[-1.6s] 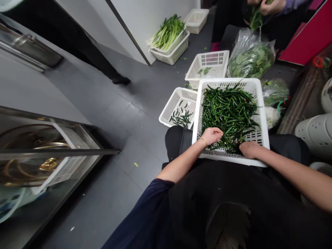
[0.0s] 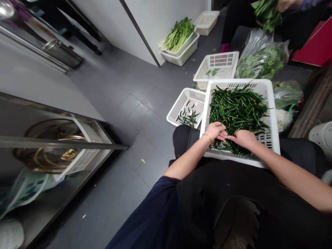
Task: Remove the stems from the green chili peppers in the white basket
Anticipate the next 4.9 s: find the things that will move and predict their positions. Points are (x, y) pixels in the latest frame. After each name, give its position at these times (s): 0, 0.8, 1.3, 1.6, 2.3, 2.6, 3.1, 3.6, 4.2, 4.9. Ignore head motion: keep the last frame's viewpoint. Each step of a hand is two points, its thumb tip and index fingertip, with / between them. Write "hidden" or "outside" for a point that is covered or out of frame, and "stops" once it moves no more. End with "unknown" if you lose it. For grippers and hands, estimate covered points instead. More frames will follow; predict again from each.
bunch of green chili peppers: (223, 133) (224, 135) (208, 123) (205, 125) (223, 140) (228, 150) (223, 146) (222, 140) (212, 133) (214, 134)
left hand: (228, 130)/(226, 130) (232, 136)/(229, 138) (216, 123)/(211, 124) (216, 124)/(213, 127) (228, 133)/(225, 139) (232, 156)/(231, 156) (227, 147)/(223, 150) (229, 135)/(222, 141) (218, 127)/(218, 128) (220, 128)/(219, 130)
right hand: (230, 137)/(236, 139) (229, 130)/(232, 135) (228, 136)/(228, 132) (235, 137)/(236, 139) (229, 142)/(232, 146) (230, 143)/(235, 154) (231, 140)/(236, 141) (226, 147)/(227, 150) (223, 129)/(225, 130) (223, 143)/(228, 144)

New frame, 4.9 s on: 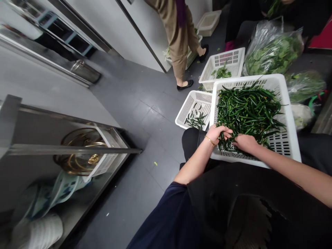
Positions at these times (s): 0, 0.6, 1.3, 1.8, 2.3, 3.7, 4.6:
bunch of green chili peppers: (224, 136) (231, 138) (238, 133) (232, 133) (235, 132) (227, 127) (235, 141)
left hand: (230, 129)/(229, 131) (242, 137)/(233, 138) (249, 141)/(241, 136) (244, 138)/(238, 137) (246, 132)/(238, 133) (238, 123)/(232, 124) (246, 136)/(240, 135)
right hand: (234, 144)/(239, 145) (246, 135)/(250, 138) (252, 132)/(253, 139) (245, 139)/(249, 141) (249, 139)/(247, 140) (250, 152)/(246, 151) (247, 131)/(250, 134)

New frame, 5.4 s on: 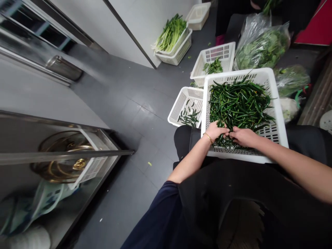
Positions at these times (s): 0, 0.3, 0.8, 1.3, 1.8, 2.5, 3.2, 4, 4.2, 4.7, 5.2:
bunch of green chili peppers: (222, 127) (221, 124) (220, 124) (216, 128) (221, 134) (225, 134) (230, 135) (225, 138) (196, 109) (182, 114) (182, 114)
left hand: (233, 130)/(226, 127) (232, 129)/(224, 124) (230, 128)/(223, 125) (224, 128)/(218, 124) (232, 129)/(228, 128) (230, 127)/(229, 123) (240, 140)/(237, 132) (235, 132)/(231, 131) (207, 107)/(202, 105) (205, 104)/(204, 101) (234, 129)/(230, 133)
right hand: (234, 139)/(231, 138) (234, 130)/(233, 129) (233, 130)/(235, 132) (229, 132)/(232, 133) (229, 124)/(231, 126) (228, 139)/(227, 121) (239, 133)/(243, 136) (235, 128)/(235, 128) (245, 122)/(247, 117) (223, 142)/(220, 142) (237, 122)/(237, 123)

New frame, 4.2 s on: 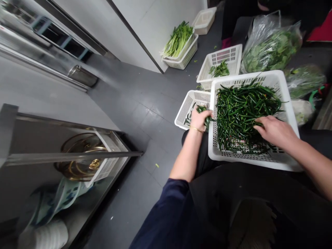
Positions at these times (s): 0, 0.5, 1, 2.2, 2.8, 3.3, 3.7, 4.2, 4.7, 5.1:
bunch of green chili peppers: (204, 115) (191, 119) (191, 119) hidden hidden hidden hidden hidden hidden hidden
bunch of green chili peppers: hidden hidden (242, 130) (231, 132) (238, 130) (231, 133) (233, 131) (237, 127) (233, 136) (232, 130)
left hand: (215, 113)/(210, 110) (214, 109)/(212, 106) (244, 135)/(240, 138) (237, 133)/(237, 132) (250, 128)/(243, 133) (237, 128)/(237, 131) (246, 133)/(243, 134) (251, 137)/(237, 136) (232, 128)/(228, 132) (239, 134)/(233, 132)
right hand: (255, 127)/(256, 122) (232, 147)/(228, 147) (246, 127)/(246, 128) (249, 149)/(248, 150) (246, 141)/(248, 145) unknown

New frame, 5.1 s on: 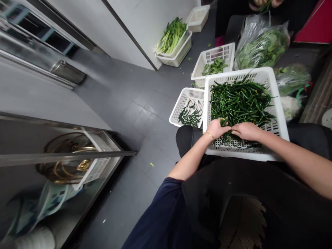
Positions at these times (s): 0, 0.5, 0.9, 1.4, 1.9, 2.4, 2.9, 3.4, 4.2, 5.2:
bunch of green chili peppers: (224, 124) (222, 129) (227, 123) (229, 124) (224, 124) (229, 126) (224, 130) (223, 131) (232, 130) (230, 134)
left hand: (231, 128)/(226, 126) (232, 124)/(232, 126) (241, 129)/(234, 128) (241, 120)/(234, 126) (239, 121)/(231, 124) (242, 127)/(231, 127) (229, 122)/(228, 123) (236, 125)/(226, 128) (245, 136)/(238, 136) (234, 129)/(238, 129)
right hand: (232, 132)/(235, 134) (248, 143)/(244, 141) (239, 130)/(241, 130) (237, 127)/(241, 135) (239, 133)/(244, 140) (241, 134)/(242, 138) (252, 146)/(245, 145) (252, 147)/(250, 149) (241, 130)/(244, 132) (255, 141)/(258, 143)

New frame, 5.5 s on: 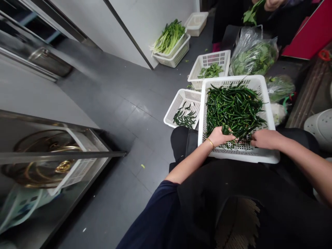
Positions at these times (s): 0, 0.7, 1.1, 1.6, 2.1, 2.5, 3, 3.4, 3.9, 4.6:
bunch of green chili peppers: (226, 131) (224, 139) (223, 133) (218, 127) (227, 134) (228, 136) (228, 139) (226, 141) (219, 133) (229, 137)
left hand: (239, 138)/(233, 134) (233, 135)/(231, 137) (236, 136)/(231, 134) (229, 131)/(225, 129) (241, 134)/(233, 137) (236, 125)/(234, 130) (235, 130)/(234, 133) (237, 134)/(232, 137) (223, 126)/(222, 126) (242, 133)/(234, 135)
right hand: (249, 141)/(255, 144) (232, 139)/(235, 145) (230, 145)/(233, 152) (242, 135)/(241, 136) (236, 130)/(240, 135) (233, 130)/(230, 129) (233, 136)/(235, 135) (233, 146)/(238, 152) (230, 136)/(238, 139) (237, 126)/(241, 129)

